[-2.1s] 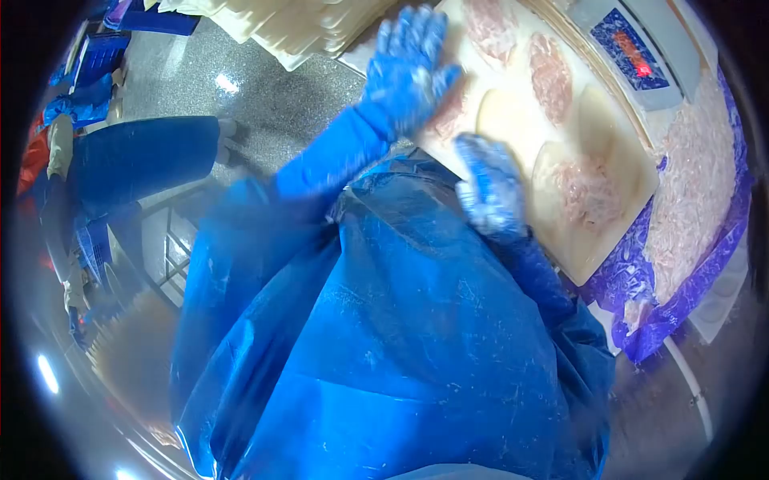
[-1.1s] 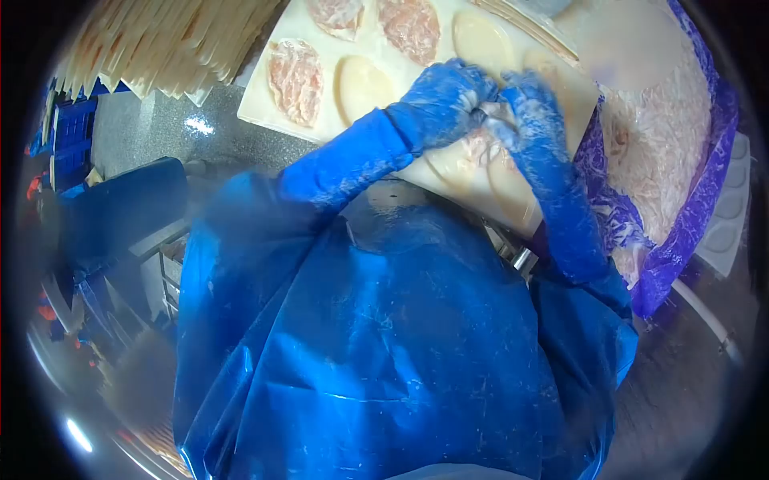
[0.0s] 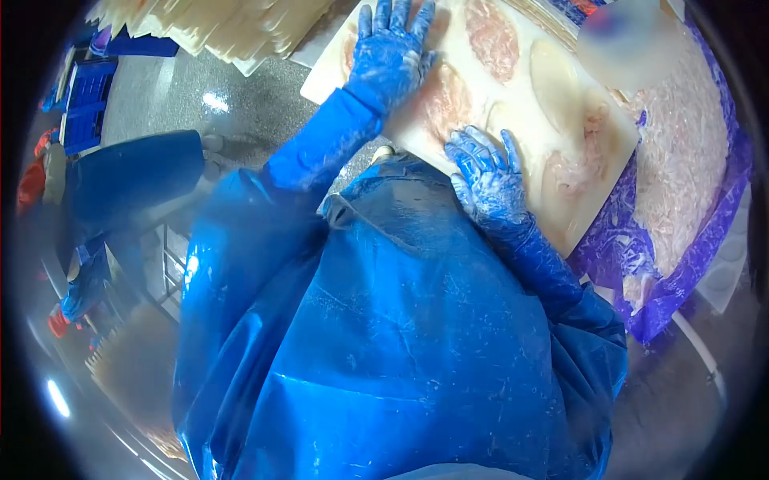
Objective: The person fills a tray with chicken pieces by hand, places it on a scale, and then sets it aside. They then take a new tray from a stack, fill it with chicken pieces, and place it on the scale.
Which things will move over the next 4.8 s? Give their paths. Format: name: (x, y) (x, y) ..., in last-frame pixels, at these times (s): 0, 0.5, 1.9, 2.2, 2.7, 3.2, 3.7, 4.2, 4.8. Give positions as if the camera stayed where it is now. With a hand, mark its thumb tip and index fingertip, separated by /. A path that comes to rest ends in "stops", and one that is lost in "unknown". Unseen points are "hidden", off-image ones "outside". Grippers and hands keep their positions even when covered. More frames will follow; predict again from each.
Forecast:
raw chicken piece: (565, 176) (565, 176) (606, 178) (567, 145) (510, 149) (518, 189) (504, 134) stops
raw chicken piece: hidden hidden (561, 159) (561, 159) (561, 159) (561, 159) (568, 178) (572, 189) (564, 193)
left hand: (444, 55)/(444, 10) (474, 83)/(478, 34) (591, 183)/(603, 162) (557, 162)/(560, 141) (502, 119)/(509, 100) (531, 164)/(550, 120) (515, 206)/(544, 170) (546, 180)/(570, 169) (542, 227)/(568, 198)
right hand: (455, 178)/(449, 143) (572, 186)/(578, 162) (603, 183)/(607, 174) (577, 172)/(586, 160) (508, 198)/(503, 177) (551, 213)/(554, 194) (586, 180)/(588, 170) (584, 212)/(582, 195) (585, 216)/(590, 197)

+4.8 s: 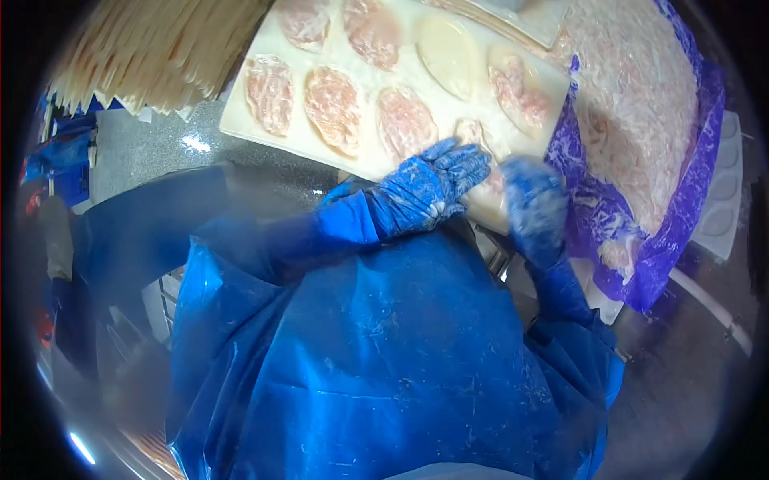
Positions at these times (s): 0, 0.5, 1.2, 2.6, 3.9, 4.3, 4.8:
raw chicken piece: (484, 162) (486, 165) (489, 169) (489, 169) (487, 189) (484, 166) (484, 166)
raw chicken piece: (518, 91) hidden hidden (526, 117) (467, 64) (467, 64) (467, 56)
left hand: (465, 203)/(487, 165) (470, 198)/(490, 158) (500, 166)/(500, 121) (505, 100)/(523, 88) (457, 201)/(488, 166) (479, 197)/(507, 146) (467, 57)/(469, 32)
right hand: (517, 181)/(515, 158) (552, 97)/(554, 88) (507, 110)/(504, 102) (543, 182)/(532, 173) (493, 225)/(496, 192) (483, 234)/(492, 200) (498, 160)/(505, 125)

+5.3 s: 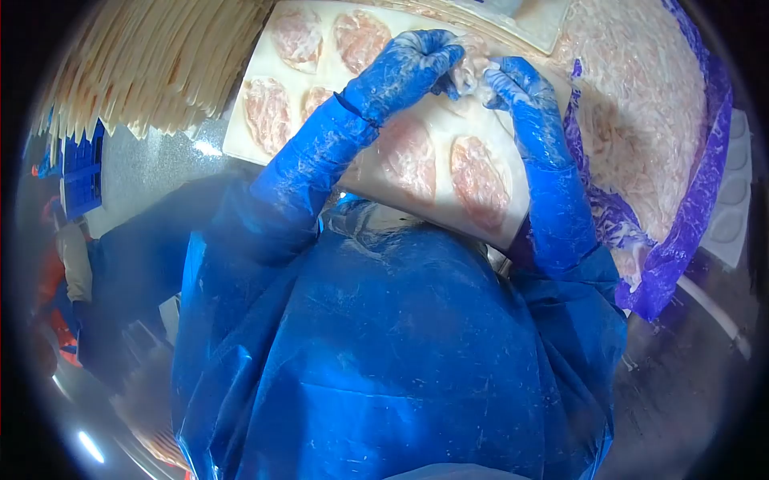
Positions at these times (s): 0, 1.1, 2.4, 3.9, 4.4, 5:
raw chicken piece: (471, 65) (429, 59) (436, 53) stops
raw chicken piece: hidden hidden hidden hidden (522, 114) (551, 96)
left hand: (461, 53)/(466, 58) (402, 65)/(427, 47) unknown
right hand: (487, 73)/(482, 61) (448, 87)/(440, 60) (593, 87)/(591, 79) (634, 82)/(628, 79) (592, 128)/(587, 120) (560, 129)/(562, 117)

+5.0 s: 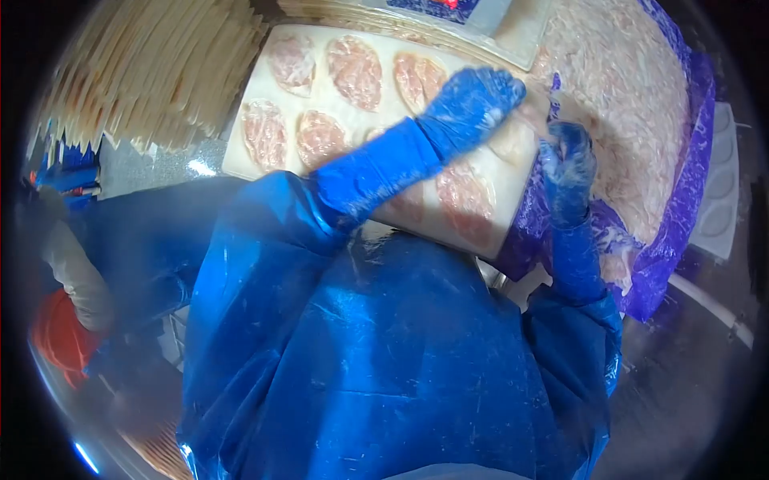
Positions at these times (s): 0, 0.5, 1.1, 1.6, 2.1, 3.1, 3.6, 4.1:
raw chicken piece: (529, 110) (499, 109) (498, 111) (489, 120) (493, 113) stops
left hand: (504, 115)/(508, 100) (476, 104)/(488, 93) (470, 140)/(489, 121) (471, 115)/(492, 89) (489, 128)/(503, 91) (360, 85)/(367, 58) (332, 108)/(343, 85) (340, 108)/(347, 87)
right hand: (538, 141)/(539, 129) (499, 137)/(502, 123) (502, 153)/(496, 129) (500, 147)/(505, 115) (497, 173)/(514, 135) (622, 161)/(620, 154) (610, 170)/(613, 165) (622, 134)/(620, 113)

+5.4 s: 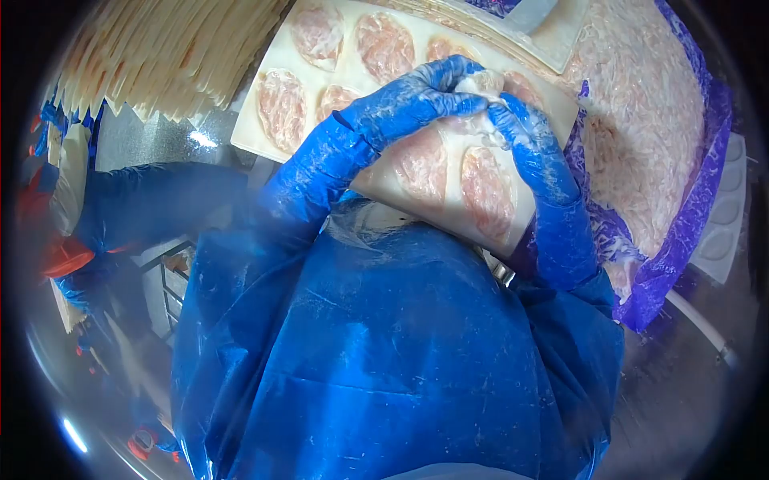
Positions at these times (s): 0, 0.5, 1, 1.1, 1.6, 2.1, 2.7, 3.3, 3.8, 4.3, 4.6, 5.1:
raw chicken piece: (479, 89) (447, 34) (455, 71) (456, 79) (450, 59) (448, 57) (458, 85) stops
left hand: (482, 101)/(487, 79) (444, 64)/(446, 33) (434, 124)/(456, 92) (433, 112)/(452, 77) (426, 110)/(446, 82) (421, 107)/(441, 80) (429, 106)/(441, 73) (507, 95)/(489, 38) (389, 19)/outside (381, 30)/(390, 15) (467, 58)/(472, 50) (454, 42)/(455, 11)
right hand: (498, 103)/(492, 106) (612, 121)/(618, 102) (464, 133)/(462, 104) (467, 148)/(462, 115) (451, 117)/(451, 78) (445, 109)/(446, 74) (470, 92)/(467, 67) (600, 60)/(599, 56) (633, 115)/(621, 109) (508, 67)/(508, 60) (486, 58)/(488, 48) (614, 86)/(615, 72)

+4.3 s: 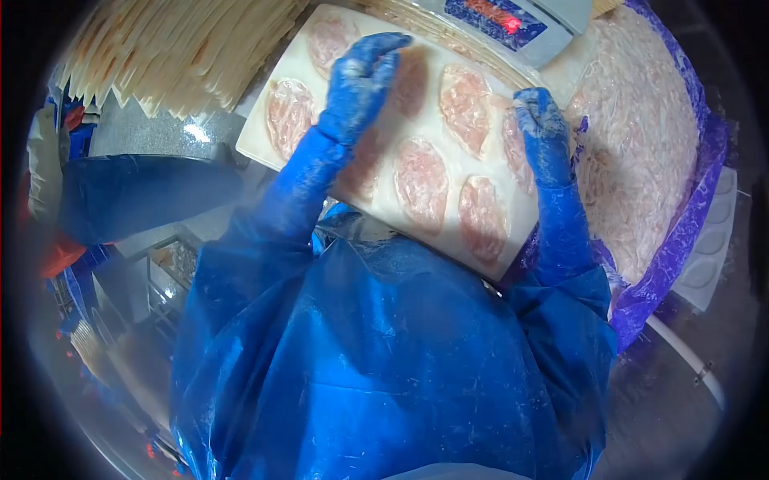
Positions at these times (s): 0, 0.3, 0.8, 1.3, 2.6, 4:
left hand: (401, 55)/(410, 41) (476, 90)/(483, 81) (468, 75)/(473, 43) (445, 108)/(457, 68) (450, 137)/(457, 85) (438, 131)/(439, 74)
right hand: (515, 102)/(516, 95) (496, 92)/(499, 82) (613, 126)/(616, 112) (447, 125)/(471, 81) (517, 155)/(536, 120) (579, 101)/(587, 90)

